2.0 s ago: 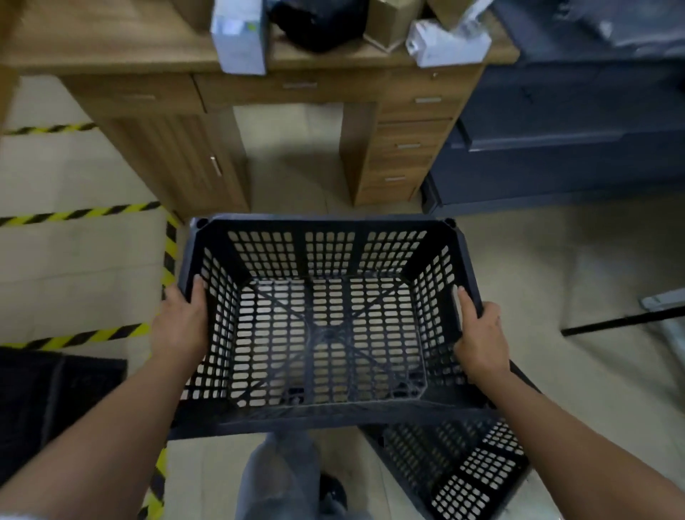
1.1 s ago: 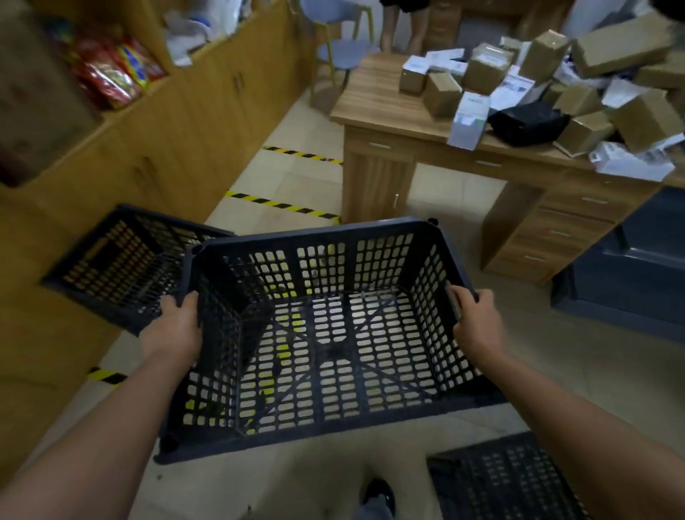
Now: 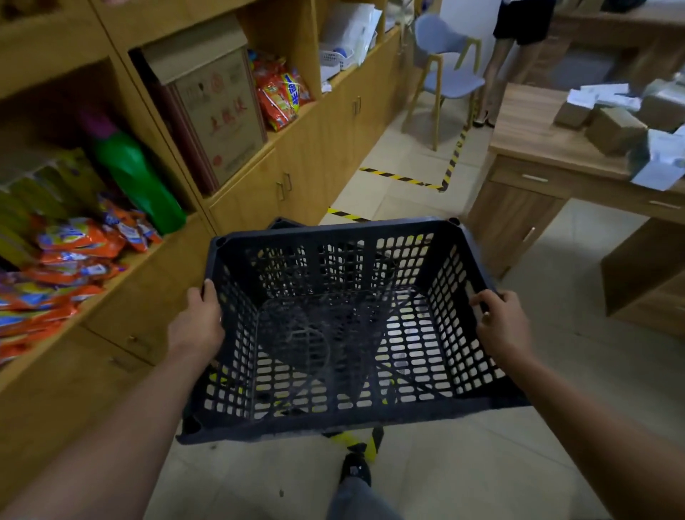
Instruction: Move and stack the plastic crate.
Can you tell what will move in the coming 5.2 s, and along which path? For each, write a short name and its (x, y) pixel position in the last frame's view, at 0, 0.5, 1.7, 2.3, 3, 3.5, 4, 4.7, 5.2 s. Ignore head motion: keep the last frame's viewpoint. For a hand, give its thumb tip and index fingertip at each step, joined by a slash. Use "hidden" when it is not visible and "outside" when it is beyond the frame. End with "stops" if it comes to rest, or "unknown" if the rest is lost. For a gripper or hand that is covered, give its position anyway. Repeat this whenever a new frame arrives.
black perforated plastic crate: (351, 330) (333, 280) (317, 261) (316, 257) (303, 241) (301, 241) (303, 233) stops
left hand: (215, 318)/(204, 279) (220, 250)/(217, 218) (224, 223)/(227, 187) (212, 233)/(219, 194) (212, 211)/(219, 173) (213, 213)/(218, 177) (213, 205)/(219, 169) (209, 212)/(214, 179) (208, 210)/(216, 179)
right hand: (483, 320)/(472, 304) (443, 277)/(434, 267) (409, 290)/(428, 260) (402, 292)/(422, 254) (375, 273)/(398, 242) (374, 279)/(393, 261) (381, 271)/(399, 251) (378, 274)/(395, 263) (379, 272)/(395, 261)

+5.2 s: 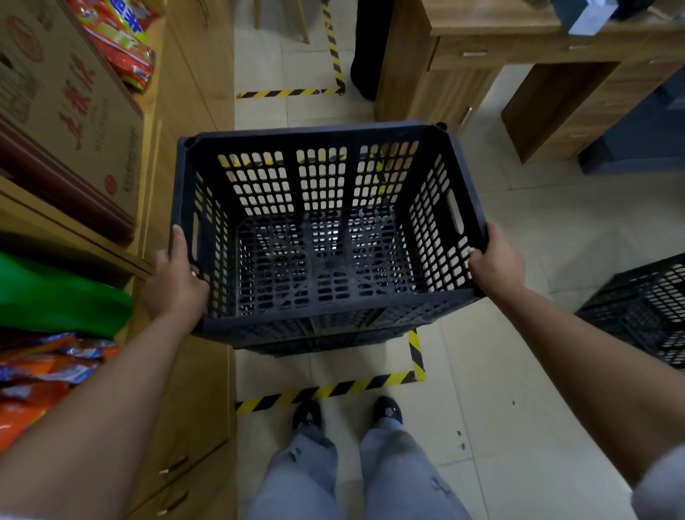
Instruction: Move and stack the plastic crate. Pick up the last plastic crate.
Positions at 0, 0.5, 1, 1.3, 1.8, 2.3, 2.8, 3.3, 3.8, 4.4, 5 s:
left hand: (193, 279)/(174, 227) (195, 281)/(174, 227) (197, 280)/(173, 227) (196, 280)/(174, 226) (201, 282)/(173, 227) (208, 278)/(173, 225) (217, 271)/(173, 224) (309, 236)/(281, 185) outside outside outside
right hand: (480, 252)/(481, 229) (477, 255)/(478, 232) (477, 257)/(480, 234) (476, 257)/(481, 239) (473, 256)/(485, 216) (471, 252)/(481, 213) (453, 244)/(471, 221) (490, 250)/(506, 215) outside outside outside

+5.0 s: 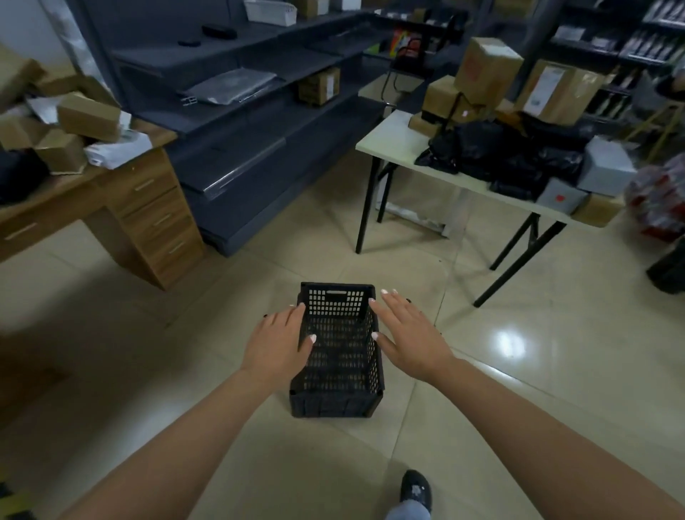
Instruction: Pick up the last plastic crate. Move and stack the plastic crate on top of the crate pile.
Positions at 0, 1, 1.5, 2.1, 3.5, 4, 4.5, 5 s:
black perforated plastic crate: (337, 350) (337, 350) (337, 350) (338, 355) (337, 326) (307, 341) (228, 387) (81, 499)
left hand: (313, 331)/(302, 299) (329, 267)/(305, 261) (350, 297)/(327, 304) (341, 359)/(324, 370) (339, 363)/(314, 367) (324, 410)/(288, 424) (220, 509)/outside outside
right hand: (375, 328)/(372, 293) (369, 234)/(354, 220) (371, 239)/(354, 232) (349, 287)/(336, 280) (359, 222)/(349, 220) (344, 206)/(324, 201) (242, 227)/(208, 219) (54, 266)/outside

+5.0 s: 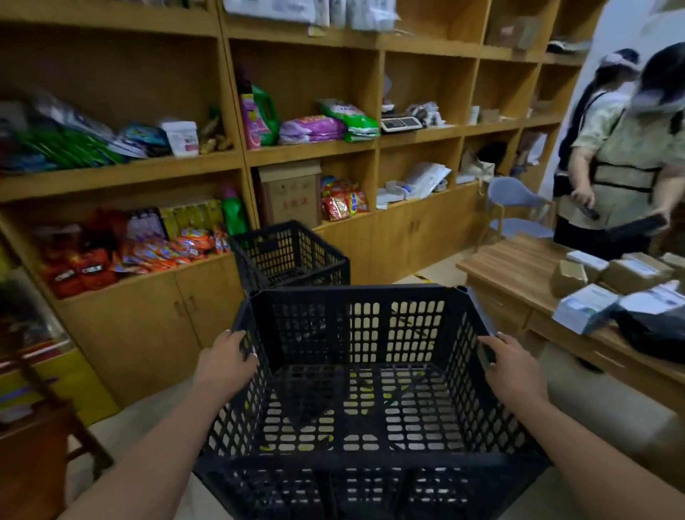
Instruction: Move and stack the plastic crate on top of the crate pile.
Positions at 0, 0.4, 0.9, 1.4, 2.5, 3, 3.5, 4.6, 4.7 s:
black perforated plastic crate: (364, 405) (308, 329) (287, 300) (260, 315) (244, 264) (267, 233) (273, 235) (270, 227) (271, 224)
left hand: (254, 352)/(241, 329) (214, 270)/(206, 253) (203, 234)/(201, 227) (176, 246)/(175, 237) (168, 193)/(169, 186) (212, 174)/(213, 169) (231, 174)/(234, 170) (215, 182)/(225, 161) (218, 179)/(229, 159)
right hand: (492, 367)/(479, 335) (400, 292)/(393, 272) (365, 262)/(357, 253) (331, 278)/(329, 266) (298, 230)/(302, 219) (311, 211)/(312, 201) (307, 209)/(315, 206) (301, 206)/(312, 197) (301, 204)/(311, 196)

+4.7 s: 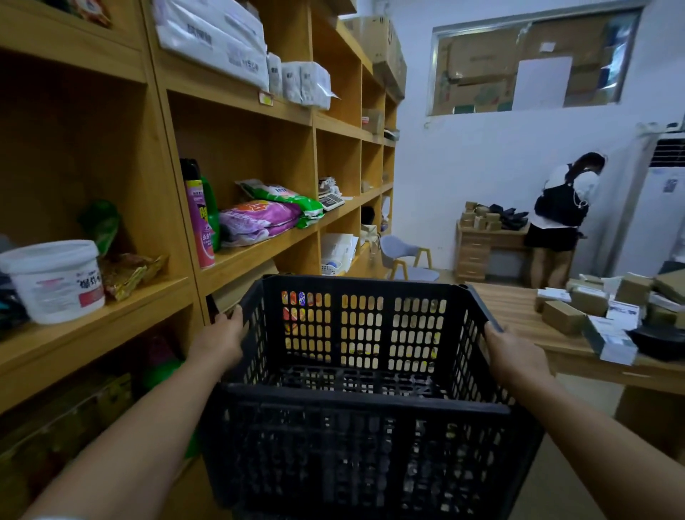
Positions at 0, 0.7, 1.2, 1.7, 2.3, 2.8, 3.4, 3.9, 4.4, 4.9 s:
black perforated plastic crate: (364, 391) (323, 370) (319, 373) (319, 370) (314, 356) (316, 357) stops
left hand: (229, 347)/(238, 300) (235, 320)/(247, 288) (240, 318)/(242, 303) (222, 327)/(232, 298) (226, 314)/(235, 289) (233, 315)/(241, 294) (230, 322)/(238, 299) stops
right hand: (495, 351)/(488, 330) (434, 331)/(447, 330) (441, 357)/(452, 340) (442, 354)/(442, 349) (428, 342)/(429, 340) (431, 348)/(434, 339) (434, 348)/(435, 341) (436, 354)/(441, 333) stops

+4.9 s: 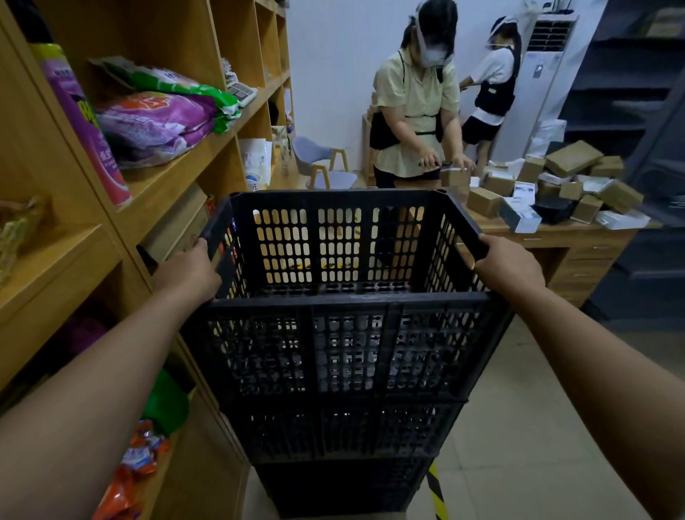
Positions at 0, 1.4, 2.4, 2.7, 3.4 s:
left hand: (209, 275)/(200, 238) (279, 283)/(253, 287) (282, 283)/(251, 289) stops
right hand: (479, 260)/(472, 239) (434, 286)/(441, 284) (432, 290)/(445, 284) stops

